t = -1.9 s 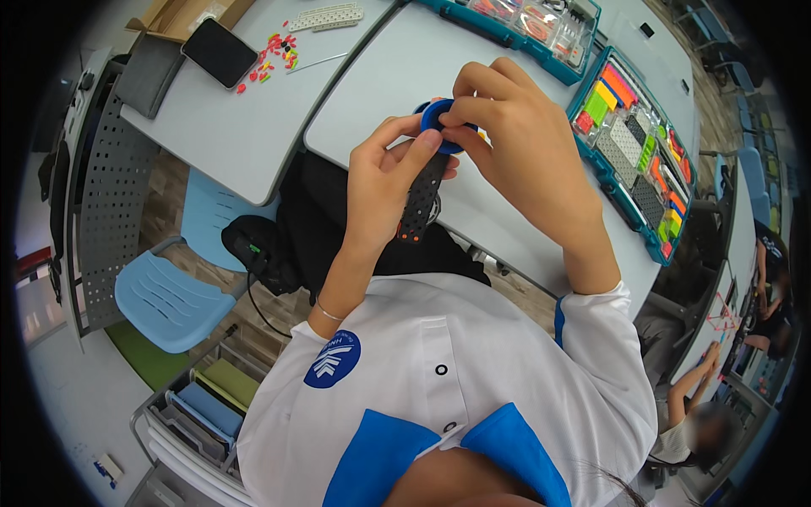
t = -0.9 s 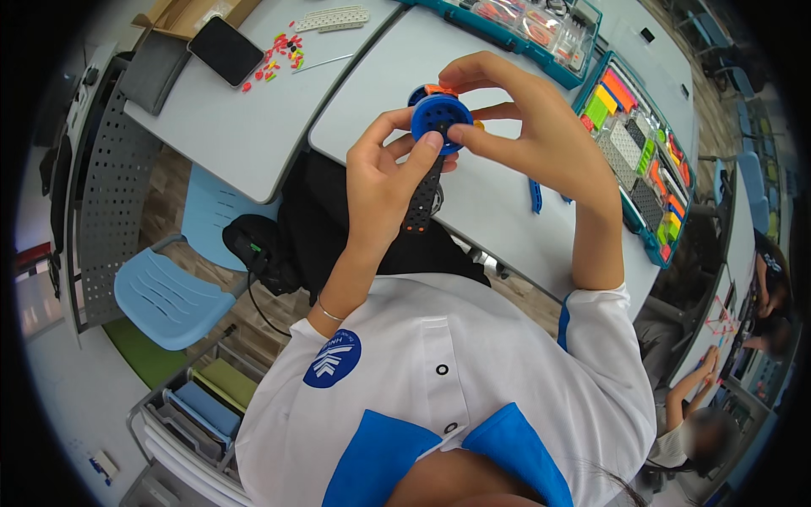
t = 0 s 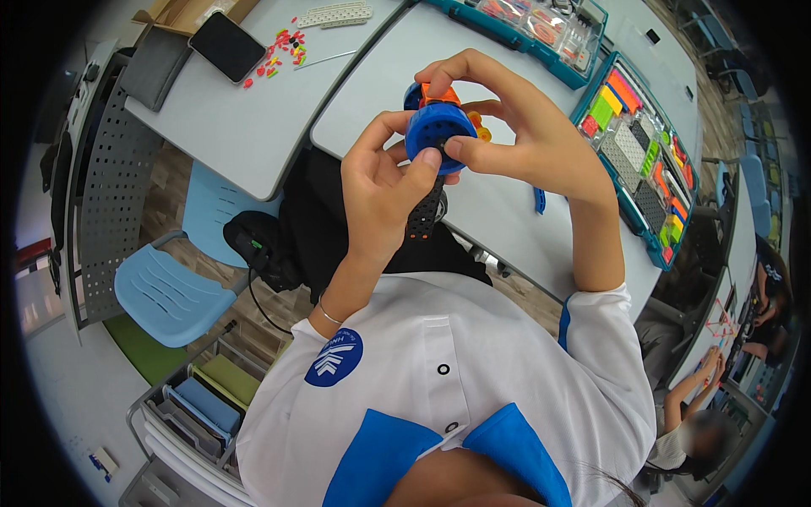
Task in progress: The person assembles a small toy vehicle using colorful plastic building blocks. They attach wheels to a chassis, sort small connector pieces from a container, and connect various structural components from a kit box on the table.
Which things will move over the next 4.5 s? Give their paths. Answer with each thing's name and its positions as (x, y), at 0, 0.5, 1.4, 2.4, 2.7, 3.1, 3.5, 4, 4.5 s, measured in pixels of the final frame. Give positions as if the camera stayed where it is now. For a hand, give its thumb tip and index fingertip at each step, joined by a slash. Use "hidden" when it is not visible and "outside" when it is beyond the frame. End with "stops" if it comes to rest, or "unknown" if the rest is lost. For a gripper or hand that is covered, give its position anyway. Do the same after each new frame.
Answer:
toy vehicle with blue wheels: (432, 158) (433, 161) (433, 163) (423, 138) (421, 142) (418, 148) (417, 145) (418, 138) (423, 150)
left hand: (436, 146)/(427, 116) (435, 153)/(428, 123) (430, 151)/(430, 130) (375, 86)/(417, 94) (382, 88)/(426, 103) (377, 93)/(420, 105) (368, 88)/(411, 91) (425, 121)/(398, 77) (415, 126)/(393, 81)
right hand: (451, 145)/(444, 99) (454, 150)/(443, 103) (449, 155)/(444, 109) (463, 81)/(448, 70) (465, 110)/(440, 79) (464, 114)/(436, 84) (462, 112)/(435, 82) (438, 119)/(425, 82) (432, 125)/(416, 84)

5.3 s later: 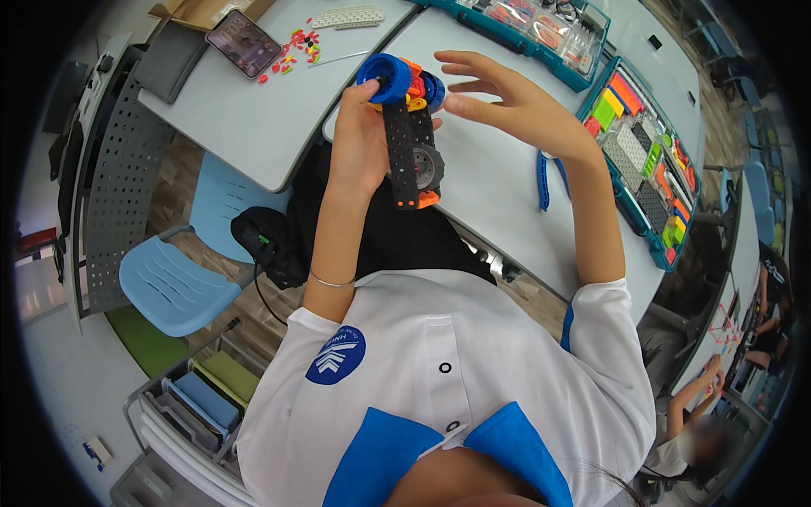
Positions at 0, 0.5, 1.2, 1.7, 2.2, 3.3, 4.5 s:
toy vehicle with blue wheels: (405, 129) (388, 115) (454, 127) (450, 127) (430, 119) (436, 128) (406, 100)
left hand: (370, 80)/(412, 76) (337, 72)/(404, 73) (410, 110)/(409, 97) (372, 101)/(372, 90) (362, 102)/(366, 92) (340, 141)/(318, 118) (355, 94)/(345, 76)
right hand: (447, 107)/(443, 64) (435, 240)/(426, 174) (492, 143)/(498, 142) (478, 166)/(503, 137) (459, 156)/(473, 121) (468, 180)/(490, 141) (469, 164)/(502, 130)

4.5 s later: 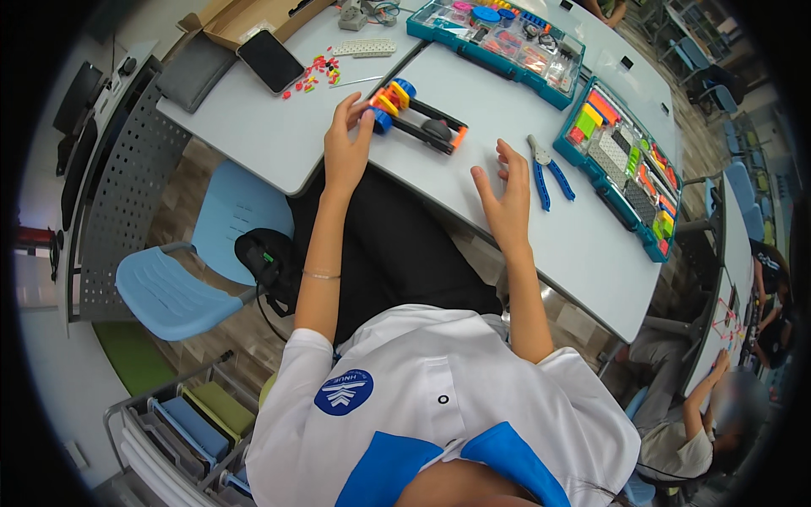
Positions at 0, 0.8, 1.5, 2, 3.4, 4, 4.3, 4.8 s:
toy vehicle with blue wheels: (416, 119) (415, 129) (461, 147) (454, 147) (459, 136) stops
teal kit tray of beams and plates: (621, 162) (621, 162) (621, 162) (621, 162) (621, 162) (621, 169) (619, 168) (613, 178)
left hand: (371, 111)/(362, 97) (371, 144)/(364, 127) (391, 166)/(384, 141) (419, 164)/(390, 124) (337, 82)/(336, 77) (340, 89)/(336, 86) stops
right hand: (473, 172)/(501, 142) (501, 163)/(506, 142) (496, 165)/(510, 145) (498, 169)/(509, 149) (468, 186)/(489, 150) (583, 197)/(600, 172) (582, 204)/(593, 178) (574, 224)/(582, 198)

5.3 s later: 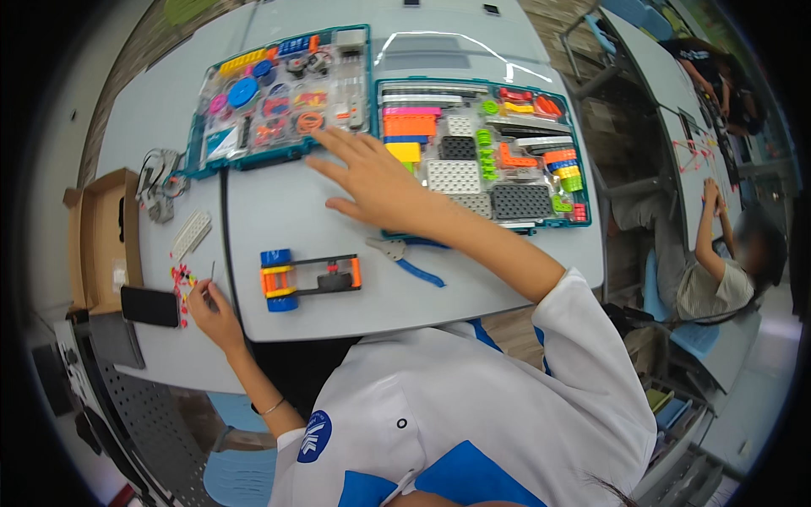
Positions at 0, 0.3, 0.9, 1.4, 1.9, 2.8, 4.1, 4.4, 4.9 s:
thin metal axle rod: (210, 276) (214, 278) (211, 277) (206, 277) (199, 281) (200, 279) (275, 242) (280, 257) (278, 270)
teal kit tray of gears and small parts: (281, 98) (283, 96) (274, 121) (277, 132) stops
left hand: (209, 285)/(206, 281) (214, 286)/(211, 283) (211, 285)/(209, 283) (205, 284)/(203, 282) (202, 291)/(196, 283) (203, 292)/(195, 282) (253, 262)/(245, 253) (262, 274)/(253, 263) (266, 280)/(260, 274)
right hand: (331, 199)/(312, 158) (312, 175)/(297, 132) (332, 172)/(300, 160) (335, 168)/(320, 169) (332, 188)/(321, 172) (333, 212)/(324, 172) (300, 234)/(295, 228) (295, 248)/(294, 242) (296, 265)/(295, 257)

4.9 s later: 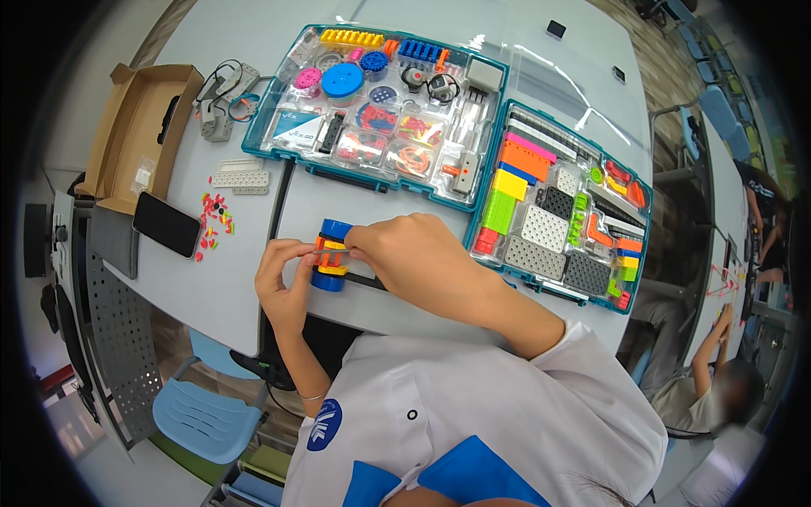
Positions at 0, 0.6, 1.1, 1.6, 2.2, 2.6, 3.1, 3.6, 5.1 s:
thin metal axle rod: (333, 251) (323, 276) (319, 284) (224, 258) stops
black smartphone: (166, 224) (166, 224) (166, 224) (166, 224) (169, 223) (162, 258) (173, 271) stops
small clear box of red and blue connectors: (376, 118) (376, 118) (376, 118) (376, 118) (376, 118) (376, 118) (376, 118) (376, 118) (384, 99)
left hand: (314, 255)/(310, 246) (300, 273)/(293, 271) (310, 280)/(299, 279) (220, 271)/(218, 268) (172, 239)/(167, 239) (159, 274)/(157, 270) (166, 284)/(164, 289) (193, 260)/(182, 249) (199, 261)/(202, 244)
right hand: (362, 258)/(361, 249) (367, 282)/(358, 275) (367, 292)/(359, 285) (315, 331)/(303, 324) (331, 331)/(323, 327) unknown

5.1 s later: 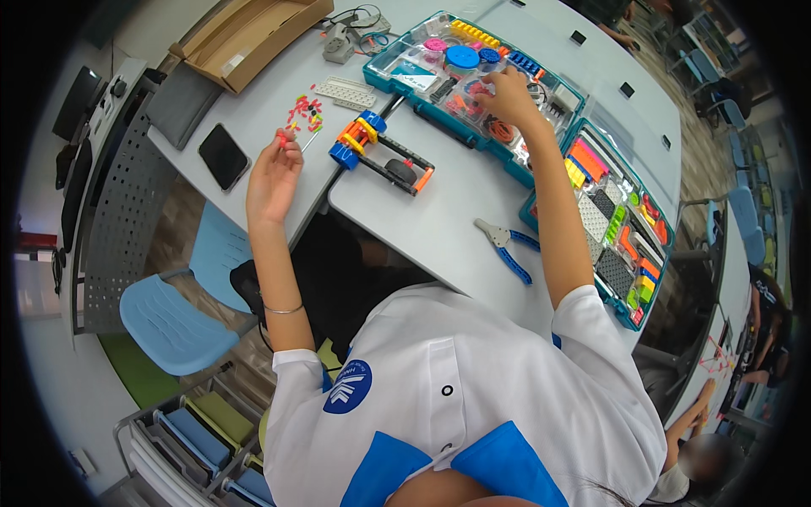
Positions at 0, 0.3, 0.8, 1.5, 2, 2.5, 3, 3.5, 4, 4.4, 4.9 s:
small clear box of red and blue connectors: (482, 91) (487, 89) (419, 172) (394, 199) (425, 198) (442, 184) (446, 187) (441, 184) (447, 187) (441, 187) (440, 188)
small red connector pieces: (283, 137) (321, 184) hidden hidden hidden hidden hidden (412, 175) hidden hidden hidden
left hand: (275, 140)/(284, 130) (308, 172)/(322, 172) (393, 188)/(411, 175) (393, 206)/(396, 183) (431, 209)/(435, 189) (425, 192)/(436, 170) (426, 175)/(447, 153) (427, 180)/(433, 144) (457, 206)/(448, 149) (437, 213)/(434, 173) (428, 208)/(429, 169)
right hand: (477, 99)/(486, 81) (481, 91)/(491, 74) (432, 160)/(424, 147) (410, 215)/(412, 184) (439, 222)/(451, 198) (456, 151)/(450, 161) stops

